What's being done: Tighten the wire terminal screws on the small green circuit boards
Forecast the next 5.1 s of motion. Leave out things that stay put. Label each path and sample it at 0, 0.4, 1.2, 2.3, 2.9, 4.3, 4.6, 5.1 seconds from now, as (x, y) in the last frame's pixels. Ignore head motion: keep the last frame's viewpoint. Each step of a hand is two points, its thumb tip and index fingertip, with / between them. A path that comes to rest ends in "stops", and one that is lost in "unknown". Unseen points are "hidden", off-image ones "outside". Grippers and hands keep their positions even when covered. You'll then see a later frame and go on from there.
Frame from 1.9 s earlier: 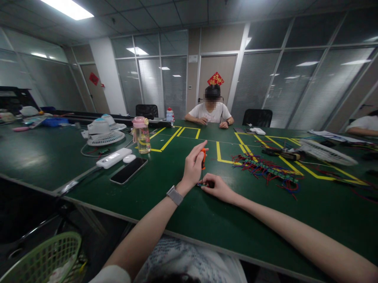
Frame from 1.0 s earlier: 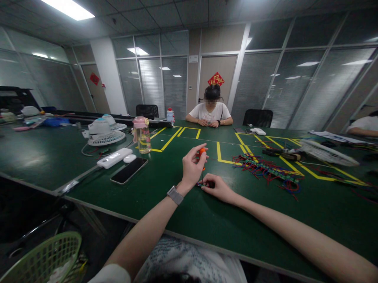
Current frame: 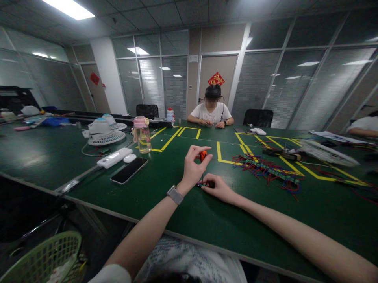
left hand: (211, 155)/(211, 148) (207, 154)/(209, 144) (204, 152)/(207, 142) (208, 154)/(211, 147) (201, 151)/(207, 143) stops

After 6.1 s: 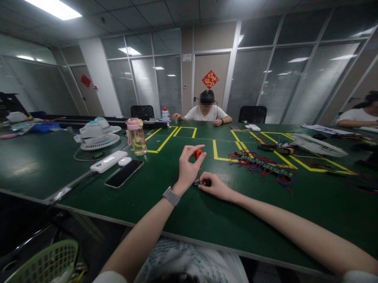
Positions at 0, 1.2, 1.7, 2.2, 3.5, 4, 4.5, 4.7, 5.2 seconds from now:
orange-handled screwdriver: (198, 160) (197, 158) (199, 160) (197, 159) (187, 155) (179, 173) (182, 176) (181, 175) (175, 162)
left hand: (205, 154)/(204, 146) (198, 150)/(199, 141) (201, 152)/(204, 145) (202, 152)/(202, 145) (186, 145)/(185, 139) (195, 181)/(195, 175) (194, 186)/(195, 183) (192, 183)/(193, 179) (186, 159)/(192, 152)
right hand: (200, 187)/(199, 186) (199, 187)/(198, 185) (198, 187)/(197, 186) (203, 188)/(197, 182) (203, 186)/(200, 187) (202, 185)/(200, 187) (203, 185)/(199, 188) (204, 180)/(202, 182) (197, 177)/(198, 179)

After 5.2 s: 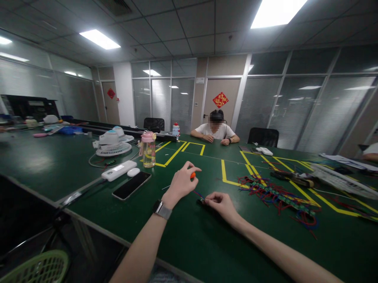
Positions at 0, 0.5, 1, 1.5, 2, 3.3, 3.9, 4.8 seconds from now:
small green circuit board with red and blue wires: (203, 200) (229, 235) (292, 253) (357, 272) (360, 274) (359, 276) (359, 256) (316, 220)
right hand: (204, 200)/(205, 202) (232, 233)/(235, 238) unknown

